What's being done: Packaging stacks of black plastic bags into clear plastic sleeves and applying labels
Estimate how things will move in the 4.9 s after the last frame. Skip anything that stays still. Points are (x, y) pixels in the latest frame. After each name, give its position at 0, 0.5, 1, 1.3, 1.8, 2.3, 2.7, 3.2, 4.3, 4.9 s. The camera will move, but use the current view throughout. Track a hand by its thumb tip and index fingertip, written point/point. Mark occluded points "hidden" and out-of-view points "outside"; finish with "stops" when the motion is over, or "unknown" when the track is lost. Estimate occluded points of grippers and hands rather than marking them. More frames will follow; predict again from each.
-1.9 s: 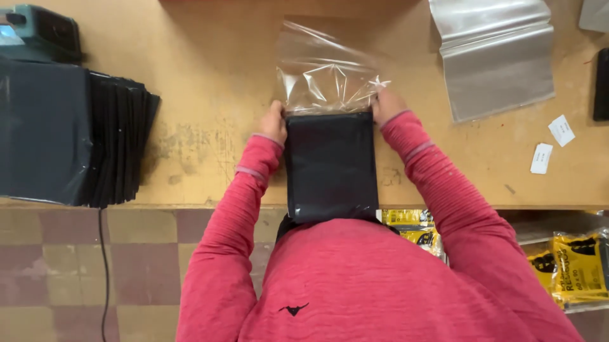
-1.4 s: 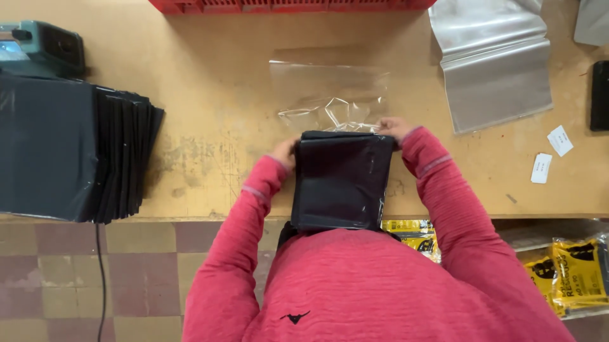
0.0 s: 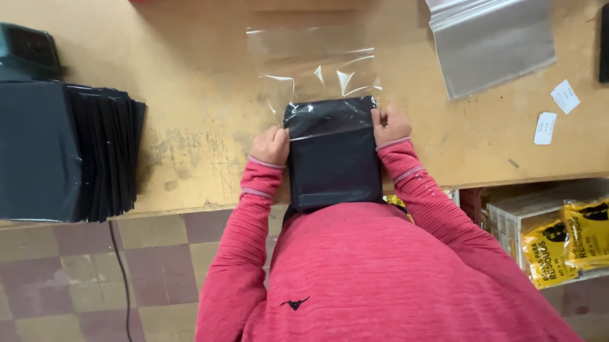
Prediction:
stack of black plastic bags: (333, 154) (329, 133) (385, 11) (343, 59) (329, 56) (329, 56) (329, 56) (332, 72) outside outside
clear plastic sleeve: (316, 81) (326, 108) (471, 3) (387, 76) (381, 64) (375, 62) (361, 69) (343, 82) outside outside
small white label: (545, 128) (545, 128) (545, 128) (545, 128) (562, 110) (572, 109) (421, 176) (364, 20) hidden hidden
left hand: (287, 131)/(282, 142) (292, 170)/(287, 177) outside (330, 143)/(336, 136) (337, 156)/(337, 159) (340, 152)/(338, 148) (358, 143)/(349, 148) (346, 159)/(331, 160) outside outside
right hand: (373, 108)/(384, 119) (382, 152)/(388, 153) unknown

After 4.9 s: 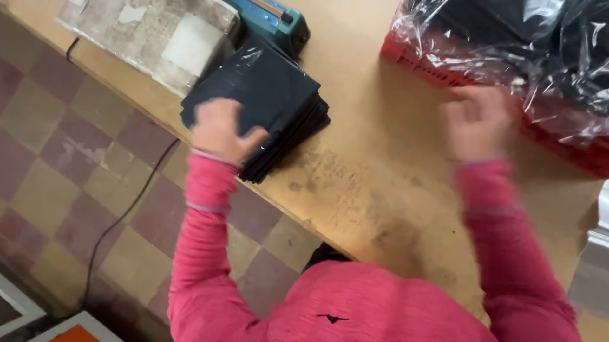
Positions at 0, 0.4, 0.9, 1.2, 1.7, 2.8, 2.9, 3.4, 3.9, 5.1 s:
stack of black plastic bags: hidden (255, 101) (250, 105) (250, 107) (356, 167) (389, 194) stops
left hand: (260, 129)/(236, 106) (244, 159)/(251, 158) (252, 180)/(260, 178) (261, 180)/(254, 180) (360, 253)/(356, 258) (254, 178)/(260, 183) (258, 182)/(267, 190) (261, 177)/(258, 172) (327, 228)/(324, 221) (276, 199)/(270, 202)
right hand: (444, 107)/(442, 91) (313, 91)/(319, 91) (318, 88)/(319, 93) (311, 87)/(320, 102) (414, 172)/(419, 167) (315, 103)/(321, 112) (314, 105)/(321, 112) unknown

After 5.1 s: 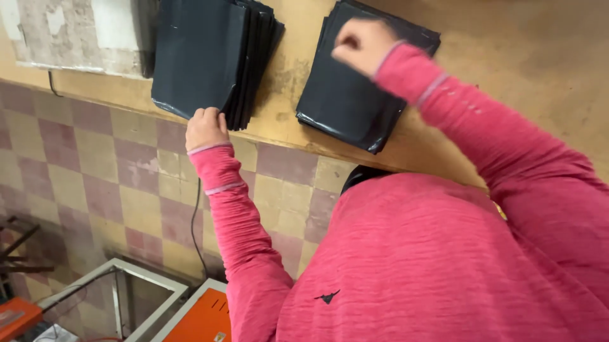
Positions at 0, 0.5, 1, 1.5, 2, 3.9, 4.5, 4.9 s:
stack of black plastic bags: (364, 81) (364, 81) (359, 81) (382, 96) (480, 139) (550, 145) stops
clear plastic sleeve: hidden hidden hidden hidden hidden outside (584, 34) (565, 40)
left hand: (222, 113)/(218, 119) (328, 137)/(332, 129) (395, 144)/(386, 146) (355, 94)/(341, 90) (445, 140)/(435, 127) outside (492, 104)/(487, 101) (519, 117)/(510, 119)
right hand: (337, 51)/(339, 51) (339, 42)/(343, 36) (422, 48)/(442, 25) (414, 106)/(429, 100) outside outside (571, 137)/(581, 111) (553, 115)/(566, 125)

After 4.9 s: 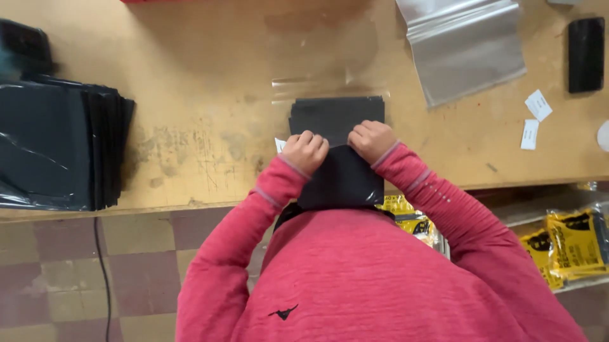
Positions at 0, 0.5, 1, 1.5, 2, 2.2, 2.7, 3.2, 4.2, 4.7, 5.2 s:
stack of black plastic bags: (338, 154) (338, 154) (338, 154) (338, 154) (338, 154) (338, 154) (338, 154) (345, 181) (337, 177) (332, 151) (355, 70)
clear plastic sleeve: (330, 85) (332, 80) (330, 86) (332, 89) (342, 110) (356, 100) (350, 83) (345, 90) (337, 95) (329, 127) (363, 70)
left hand: (325, 141)/(322, 144) (323, 142)/(319, 142) (335, 144)/(320, 142) (315, 132)/(315, 136) (287, 133)/(280, 134) (292, 134)/(288, 133) (291, 112)/(291, 108) (299, 143)/(298, 139) (296, 145)/(289, 155) (288, 180)/(287, 183) (240, 62)/(241, 68)
right hand: (346, 135)/(356, 140) (346, 139)/(355, 138) (348, 143)/(354, 144) (352, 136)/(356, 133) (391, 118)/(400, 121) (403, 102)/(412, 103) (376, 103)/(379, 101) (390, 135)/(385, 133) (383, 137)/(392, 147) (385, 178)/(390, 177) unknown

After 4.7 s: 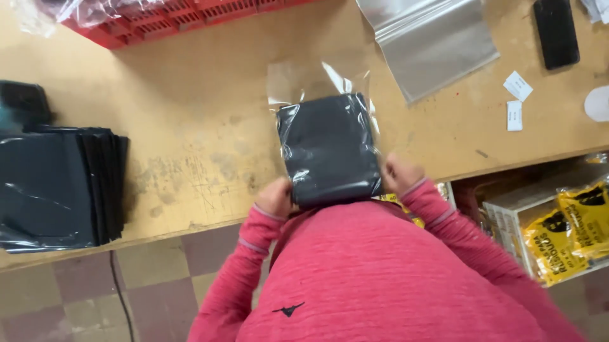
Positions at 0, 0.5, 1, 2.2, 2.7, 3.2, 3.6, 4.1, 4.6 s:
stack of black plastic bags: (329, 150) (335, 63) (318, 90) (318, 90) (318, 90) (318, 90) (314, 99) (310, 114) (297, 40)
clear plastic sleeve: (324, 128) (352, 63) (323, 98) (336, 98) (337, 99) (328, 107) (320, 112) (316, 130) (302, 55)
small white label: (518, 85) (518, 85) (518, 85) (550, 85) (556, 79) (347, 191) (319, 95) (311, 110) (302, 43)
left hand: (290, 184)/(290, 187) (223, 67)/(225, 72) (296, 183)/(297, 181) (304, 184)/(304, 182) (312, 173)/(307, 170) (341, 174)/(329, 181) (337, 185)/(324, 186) (315, 150)/(301, 158) (292, 129)/(280, 109)

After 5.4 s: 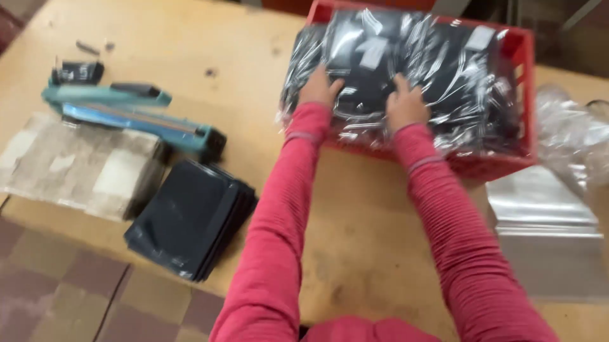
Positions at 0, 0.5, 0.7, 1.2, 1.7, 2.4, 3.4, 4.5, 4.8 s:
stack of black plastic bags: (366, 62) (341, 121) (341, 121) hidden hidden hidden hidden hidden hidden
clear plastic sleeve: (364, 76) (343, 134) (343, 134) hidden hidden hidden hidden hidden hidden
large pile of black plastic bags: (190, 220) (186, 211) (197, 209) (246, 264) (274, 273) (283, 281) (303, 254) (287, 280) (289, 273)
stack of black plastic bags: hidden hidden hidden hidden (303, 262) (319, 270) (461, 305) (439, 312) (439, 312)
left hand: (343, 84)/(327, 72) (173, 191)/(149, 185) (161, 193)/(144, 193) (215, 279)/(199, 281) (272, 249)/(278, 241) (280, 252)/(281, 250) (429, 239)/(458, 222) (280, 243)/(289, 240) (274, 240)/(275, 239)
right hand: (393, 98)/(394, 83) (291, 210)/(292, 201) (220, 240)/(235, 221) (279, 269)/(285, 239) (303, 301)/(309, 287) (305, 315)/(316, 308) (450, 312)/(462, 302) (312, 314)/(316, 294) (303, 291)/(313, 286)

